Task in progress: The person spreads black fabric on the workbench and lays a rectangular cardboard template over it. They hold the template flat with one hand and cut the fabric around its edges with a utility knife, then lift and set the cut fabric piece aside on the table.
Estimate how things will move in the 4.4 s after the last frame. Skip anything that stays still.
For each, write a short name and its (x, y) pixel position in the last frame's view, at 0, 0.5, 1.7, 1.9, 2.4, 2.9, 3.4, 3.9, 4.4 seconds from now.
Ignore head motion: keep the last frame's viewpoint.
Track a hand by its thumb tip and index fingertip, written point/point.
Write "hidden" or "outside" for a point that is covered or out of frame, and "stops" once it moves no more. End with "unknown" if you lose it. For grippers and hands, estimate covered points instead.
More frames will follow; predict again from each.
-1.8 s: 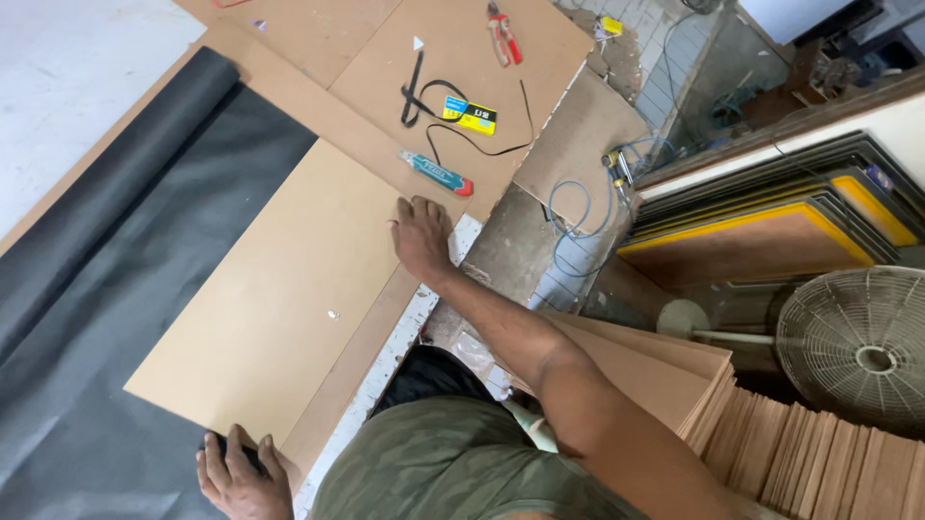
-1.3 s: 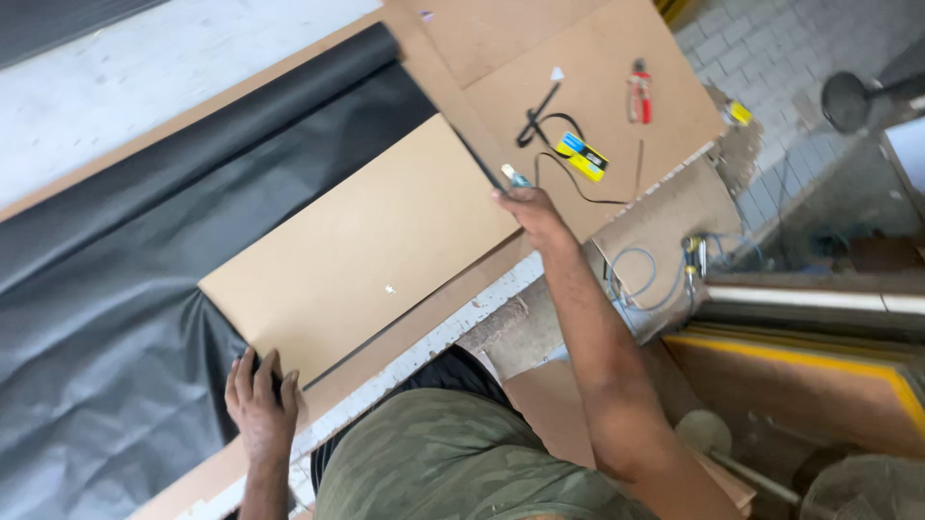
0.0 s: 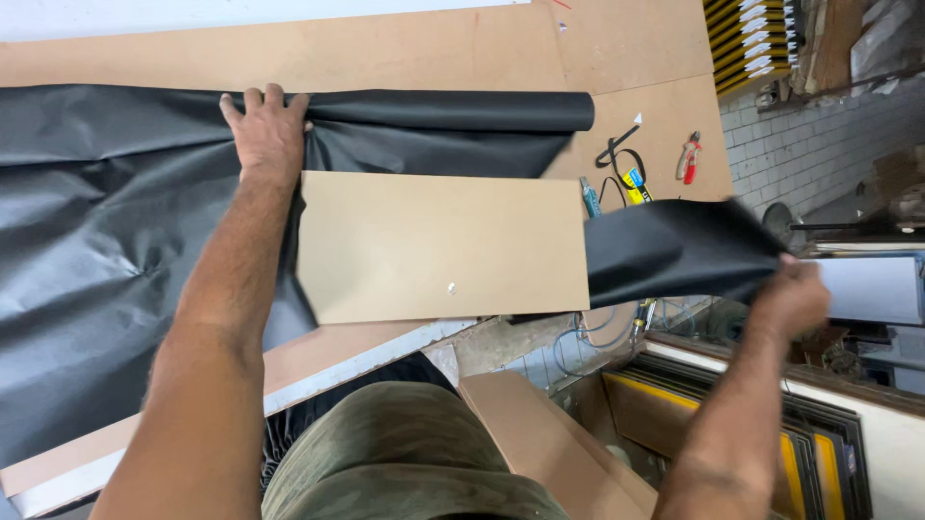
rectangular cardboard template: (441, 246) (414, 248) hidden hidden hidden (369, 249) (412, 240) (615, 210) (682, 251)
roll of black fabric: (173, 202) (143, 247) (143, 247) (143, 247) (143, 247) (143, 247) (143, 247) (182, 208) (241, 185)
black fabric rectangle: (658, 253) (768, 246) outside outside outside hidden hidden hidden hidden
left hand: (312, 122)/(301, 93) (504, 233)/(485, 194) outside outside outside outside (321, 256)/(292, 213) (423, 144)/(408, 101) (499, 5)/outside
right hand: (781, 259)/(769, 268) (800, 323)/(799, 305) outside outside outside (328, 262)/(344, 241) (484, 246)/(536, 243) (748, 232)/(728, 242) (837, 258)/(828, 262)

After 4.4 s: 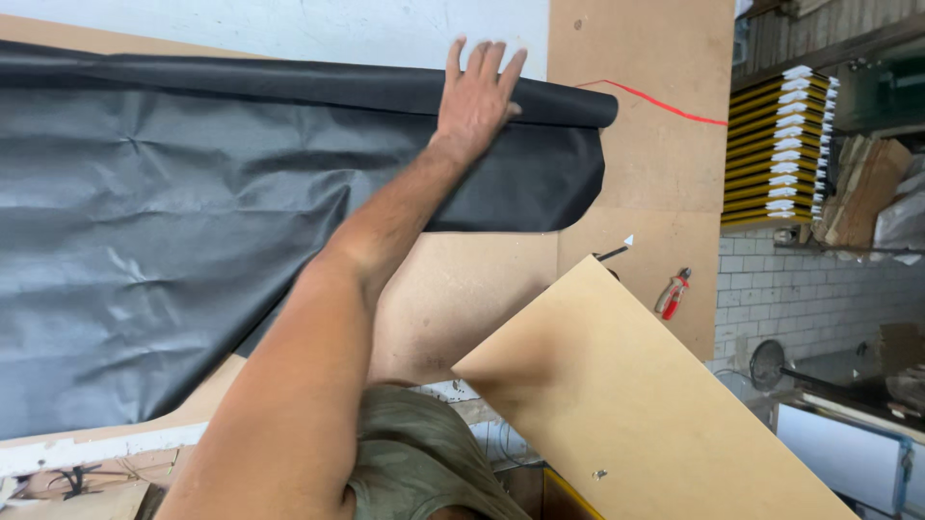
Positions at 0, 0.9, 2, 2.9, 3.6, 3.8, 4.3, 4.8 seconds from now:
rectangular cardboard template: (636, 426) (45, 234) outside outside outside outside (101, 302) (119, 325)
roll of black fabric: (217, 195) (83, 338) (125, 317) (15, 332) (73, 339) (58, 345) outside outside
left hand: (511, 109)/(513, 58) (205, 346)/(175, 337) outside outside outside outside outside outside
right hand: (810, 487)/(800, 485) (310, 210)/(299, 202) (248, 321)/(272, 300) (254, 318)/(264, 322) (318, 352)/(349, 336) (300, 341)/(316, 324) (301, 378)/(305, 368) (317, 394)/(321, 385)

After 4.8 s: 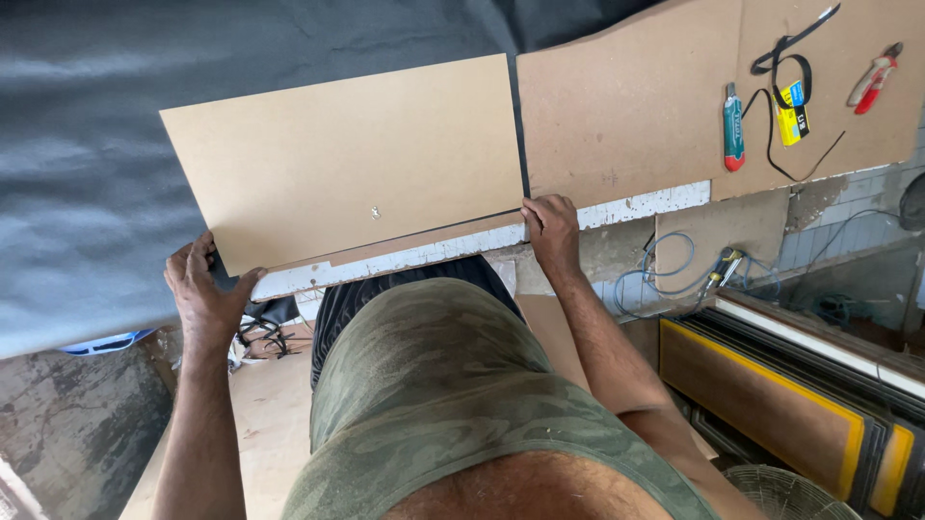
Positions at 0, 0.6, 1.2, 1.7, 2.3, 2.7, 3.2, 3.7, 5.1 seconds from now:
rectangular cardboard template: (354, 162) (366, 162) (375, 160) (380, 163) (376, 165) (360, 175) stops
teal and red utility knife: (733, 129) (733, 129) (733, 129) (733, 129) (733, 129) (737, 124) (682, 140) (675, 128) (203, 103)
left hand: (263, 274)/(211, 236) (270, 271)/(220, 233) (257, 274)/(211, 239) (258, 276)/(221, 243) (255, 279)/(220, 247) (259, 266)/(201, 248) (341, 185)/(265, 158) (357, 176)/(256, 152) (324, 182)/(270, 159)
right hand: (524, 209)/(526, 200) (529, 210)/(530, 204) (525, 212)/(527, 206) (527, 213)/(529, 207) (533, 213)/(539, 207) (714, 147)/(751, 126) (700, 118)/(707, 120) (664, 136)/(668, 120) (194, 115)/(176, 114)

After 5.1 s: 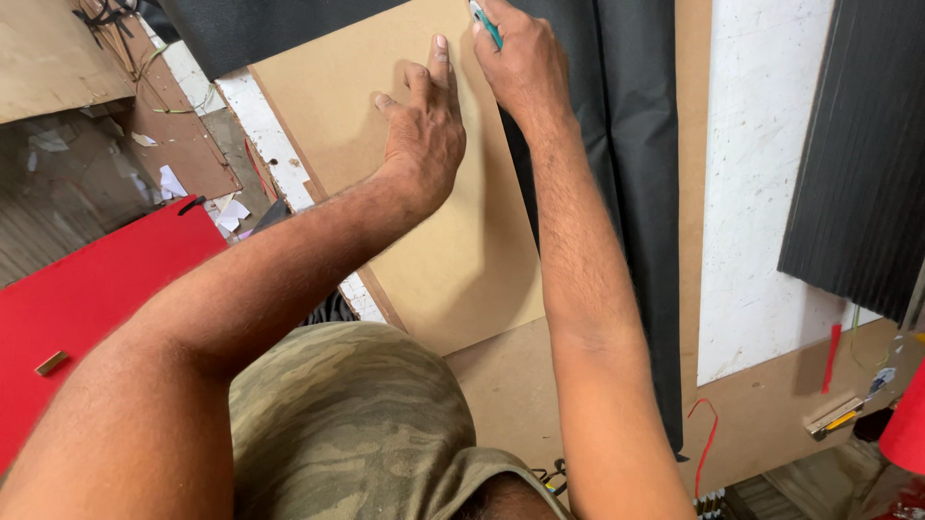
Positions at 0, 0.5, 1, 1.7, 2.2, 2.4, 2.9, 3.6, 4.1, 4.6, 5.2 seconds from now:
teal and red utility knife: (487, 26) (538, 224) (566, 330) (598, 301) (607, 302) (582, 316) (367, 264) (266, 117) outside outside (262, 54)
roll of black fabric: (600, 87) (600, 87) (600, 87) (600, 87) (557, 53) (552, 27) outside stops
left hand: (416, 151)/(430, 87) (417, 148)/(433, 61) unknown
right hand: (474, 19)/outside (529, 214)/(527, 184) (553, 318)/(555, 295) (561, 282)/(588, 290) (579, 276)/(595, 302) (567, 292)/(577, 305) (346, 263)/(356, 251) (244, 113)/(303, 116) outside outside/(445, 8) (264, 30)/(290, 49)

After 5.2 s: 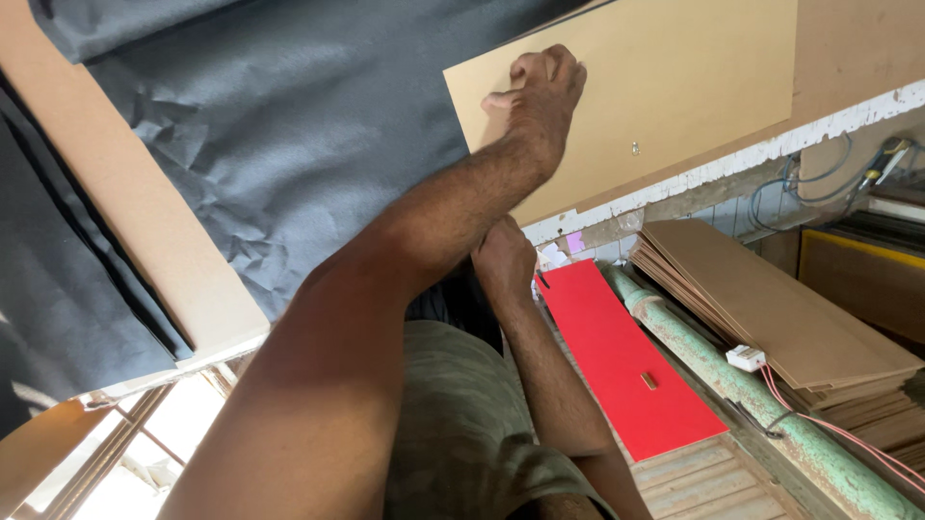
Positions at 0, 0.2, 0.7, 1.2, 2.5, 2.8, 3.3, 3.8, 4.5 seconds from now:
rectangular cardboard template: (636, 94) (636, 94) (636, 94) (636, 94) (566, 112) (525, 133) stops
teal and red utility knife: (487, 223) (495, 256) (575, 247) (833, 41) (911, 17) stops
black fabric rectangle: hidden hidden hidden hidden (883, 265) outside outside outside (53, 290)
stack of black fabric rectangles: (69, 282) (69, 282) (69, 282) (69, 282) (69, 282) (69, 282) (69, 282) (69, 282) (15, 316)
left hand: (481, 122)/(566, 70) (488, 128)/(569, 69) (521, 132)/(562, 73) (507, 190)/(464, 160) (729, 78)/(722, 53) (516, 142)/(532, 96) (80, 389)/(73, 402) (84, 357)/(83, 400) (89, 395)/(98, 385)
right hand: (475, 222)/(486, 207) (497, 266)/(506, 235) (580, 255)/(599, 226) (798, 80)/(835, 58) outside unknown

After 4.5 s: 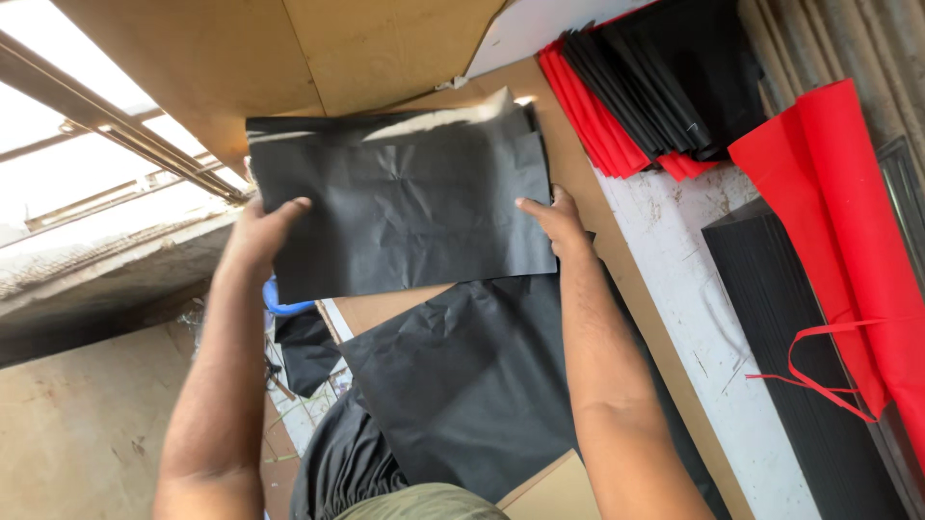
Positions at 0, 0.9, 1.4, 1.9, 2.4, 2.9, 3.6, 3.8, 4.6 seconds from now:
rectangular cardboard template: (556, 494) (556, 494) (556, 494) (556, 494) (556, 494) (556, 494) (556, 494) outside outside
black fabric rectangle: (405, 202) (456, 294) (441, 308) (443, 333) (431, 282) (434, 165) hidden hidden hidden
stack of black fabric rectangles: (405, 195) (466, 305) (454, 314) (459, 329) (438, 283) (437, 166) (507, 278) hidden hidden
left hand: (301, 202)/(297, 198) (319, 274)/(312, 259) (307, 296)/(295, 271) (276, 282)/(275, 268) (279, 241)/(280, 232) (335, 188)/(328, 176) (504, 405)/(504, 378) outside/(567, 500) outside
right hand: (518, 200)/(530, 186) (582, 332)/(599, 318) (576, 359)/(592, 354) (594, 357)/(595, 341) (622, 279)/(612, 281) (552, 240)/(580, 205) outside outside outside

